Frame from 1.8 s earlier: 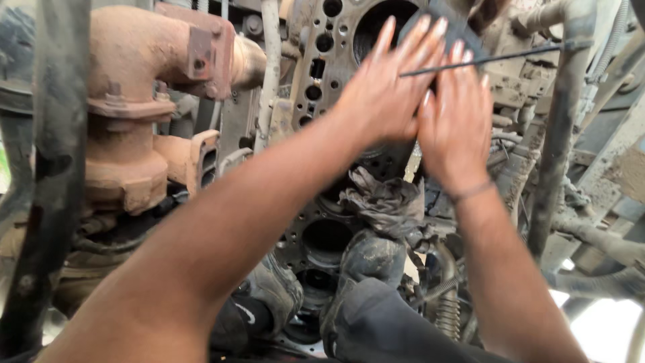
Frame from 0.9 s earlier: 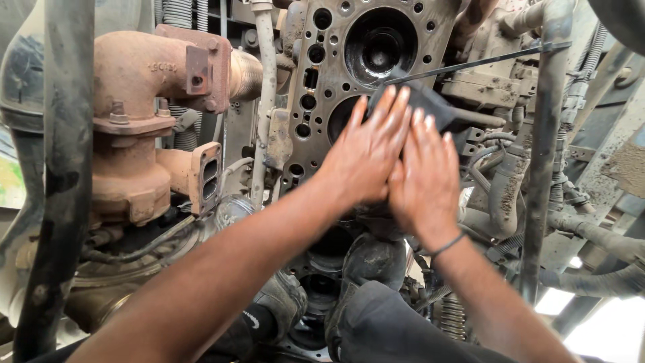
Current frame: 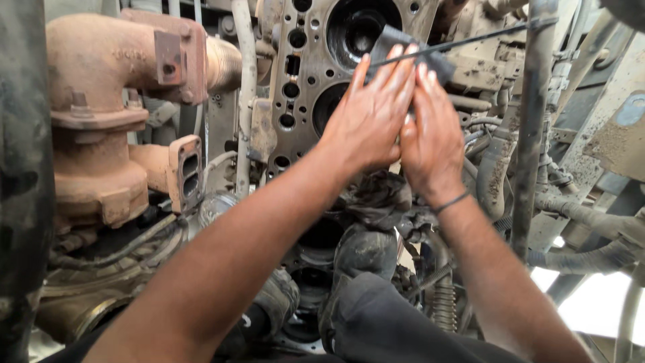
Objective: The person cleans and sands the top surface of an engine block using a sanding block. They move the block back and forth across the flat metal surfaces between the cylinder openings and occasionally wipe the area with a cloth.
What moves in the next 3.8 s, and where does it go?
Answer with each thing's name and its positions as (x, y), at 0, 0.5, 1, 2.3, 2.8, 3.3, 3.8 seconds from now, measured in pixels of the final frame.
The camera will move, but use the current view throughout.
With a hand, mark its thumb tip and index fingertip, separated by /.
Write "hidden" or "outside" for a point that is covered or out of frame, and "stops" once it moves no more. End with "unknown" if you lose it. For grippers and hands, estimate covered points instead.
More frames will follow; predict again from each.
dark grey sanding block: (409, 63) (409, 53) (407, 51) (396, 120) stops
black zip tie: (468, 40) (468, 40) (468, 40) (468, 40) (476, 39) (636, 21) (546, 30)
left hand: (400, 131)/(411, 70) (401, 118)/(413, 52) (400, 119)/(413, 51) (411, 191)/(392, 120) stops
right hand: (407, 121)/(419, 84) (406, 110)/(416, 74) (405, 110)/(414, 69) (501, 54)/(563, 29) (539, 38)/(555, 19) (571, 19)/(557, 13) (524, 47)/(544, 49)

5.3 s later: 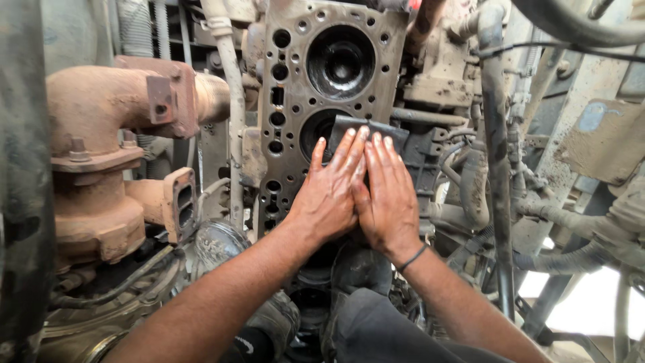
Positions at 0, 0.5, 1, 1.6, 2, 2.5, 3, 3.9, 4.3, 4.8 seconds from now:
dark grey sanding block: (368, 141) (385, 68) (384, 62) (381, 97) (391, 37) (384, 17) (387, 32) (382, 82) (380, 129) (380, 111)
left hand: (368, 193)/(371, 141) (384, 117)/(388, 72) (386, 113)/(394, 58) (378, 150)/(387, 99) (391, 86)/(398, 39) (389, 66)/(393, 15) (385, 59)/(388, 17) (387, 129)/(393, 80) (374, 178)/(382, 137) (375, 165)/(382, 124)
right hand: (356, 179)/(374, 142) (377, 105)/(389, 76) (373, 94)/(393, 64) (369, 139)/(391, 105) (381, 68)/(397, 40) (377, 46)/(400, 18) (383, 59)/(396, 30) (389, 138)/(394, 102) (379, 187)/(387, 150) (381, 174)/(387, 140)

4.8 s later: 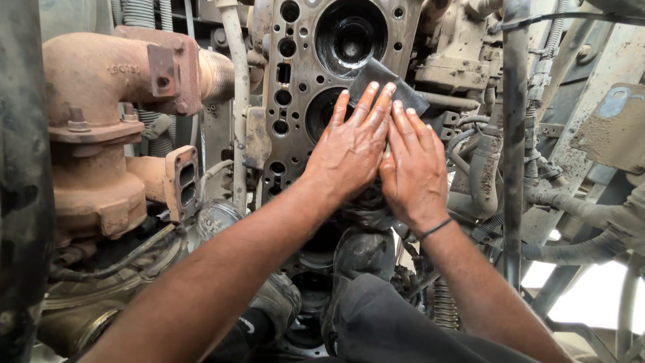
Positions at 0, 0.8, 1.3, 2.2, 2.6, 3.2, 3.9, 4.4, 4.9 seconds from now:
dark grey sanding block: (387, 93) (380, 132) (373, 136) (380, 75) (389, 82) (367, 165) (371, 96) (386, 17) (386, 31)
left hand: (380, 149)/(388, 107) (372, 181)/(380, 138) (366, 180)/(376, 140) (381, 127)/(394, 82) (386, 140)/(398, 91) (359, 208)/(369, 173) (378, 136)/(385, 93) (389, 57)/(393, 18) (378, 81)/(385, 37)
right hand: (387, 158)/(393, 123) (378, 181)/(385, 144) (368, 190)/(376, 149) (390, 140)/(395, 97) (392, 147)/(395, 110) (376, 211)/(375, 184) (375, 134)/(383, 100) (382, 82)/(396, 36) (378, 90)/(388, 52)

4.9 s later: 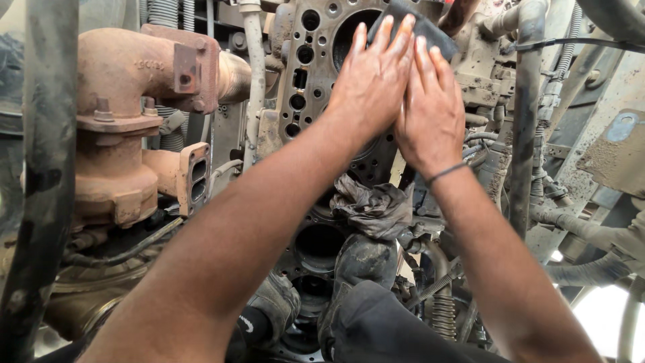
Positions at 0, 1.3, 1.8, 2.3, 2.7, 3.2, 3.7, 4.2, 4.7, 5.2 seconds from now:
dark grey sanding block: (413, 34) (390, 123) (386, 131) (388, 121) (301, 79) (297, 42) (291, 110) (318, 169) (299, 158) (333, 164)
left hand: (401, 83)/(411, 40) (379, 158)/(391, 115) (373, 175)/(381, 134) (378, 160)/(386, 115) (298, 117)/(292, 75) (302, 87)/(288, 37) (289, 149)/(280, 109) (319, 214)/(310, 169) (302, 194)/(292, 156) (329, 197)/(330, 163)
right hand: (401, 92)/(414, 55) (379, 166)/(390, 124) (378, 185)/(387, 143) (381, 164)/(387, 119) (309, 137)/(305, 91) (304, 100)/(297, 51) (296, 166)/(288, 121) (322, 219)/(319, 178) (307, 212)/(303, 169) (336, 203)/(336, 175)

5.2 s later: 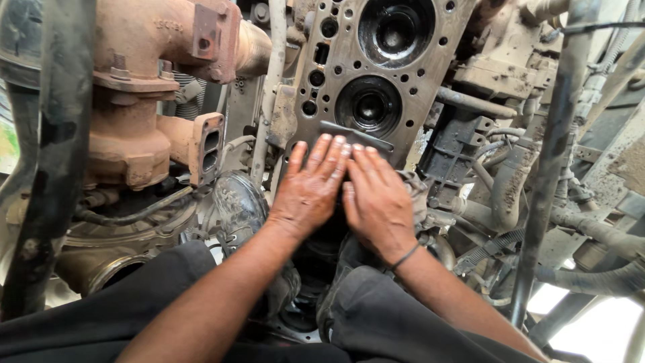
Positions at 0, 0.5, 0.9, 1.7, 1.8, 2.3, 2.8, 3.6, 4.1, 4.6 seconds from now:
dark grey sanding block: (353, 147) (397, 147) (436, 124) (444, 113) (438, 124) (434, 141) (419, 155) (456, 72) (461, 62) (468, 54)
left hand: (345, 181)/(349, 146) (377, 190)/(388, 154) (409, 172)/(428, 134) (416, 162)/(431, 125) (413, 169)/(430, 129) (413, 184)/(425, 147) (406, 192)/(418, 152) (444, 122)/(454, 75) (451, 113)/(461, 65) (452, 109)/(469, 59)
right hand: (352, 186)/(355, 158) (399, 179)/(401, 166) (437, 148)/(439, 132) (446, 151)/(456, 125) (441, 158)/(452, 131) (428, 172)/(442, 144) (420, 185)/(425, 154) (449, 118)/(457, 85) (456, 109)/(465, 75) (464, 102)/(473, 67)

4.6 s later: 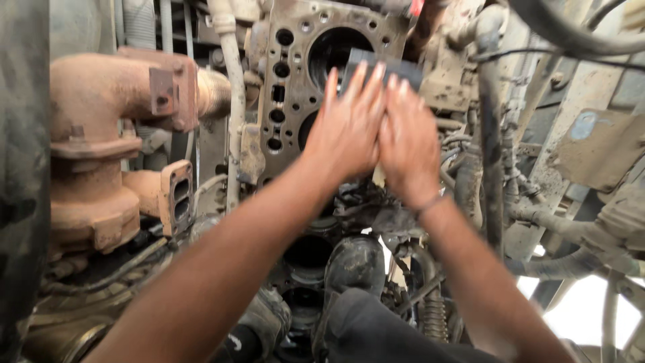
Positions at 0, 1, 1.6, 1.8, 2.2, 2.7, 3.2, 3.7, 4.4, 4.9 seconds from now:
dark grey sanding block: (381, 77) (387, 40) (383, 52) (367, 138) (383, 49) (388, 37) (376, 61) (367, 122) (379, 16) (268, 97)
left hand: (379, 127)/(385, 80) (389, 87)/(390, 40) (384, 104)/(388, 53) (356, 188)/(365, 139) (384, 98)/(389, 45) (384, 96)/(389, 47) (375, 113)/(379, 62) (353, 177)/(365, 126) (371, 62)/(374, 15) (280, 152)/(263, 103)
right hand: (385, 121)/(388, 87) (390, 85)/(392, 50) (386, 99)/(391, 65) (361, 185)/(371, 142) (385, 94)/(389, 60) (389, 87)/(393, 52) (381, 109)/(386, 72) (366, 169)/(372, 131) (368, 66)/(381, 26) (281, 156)/(279, 110)

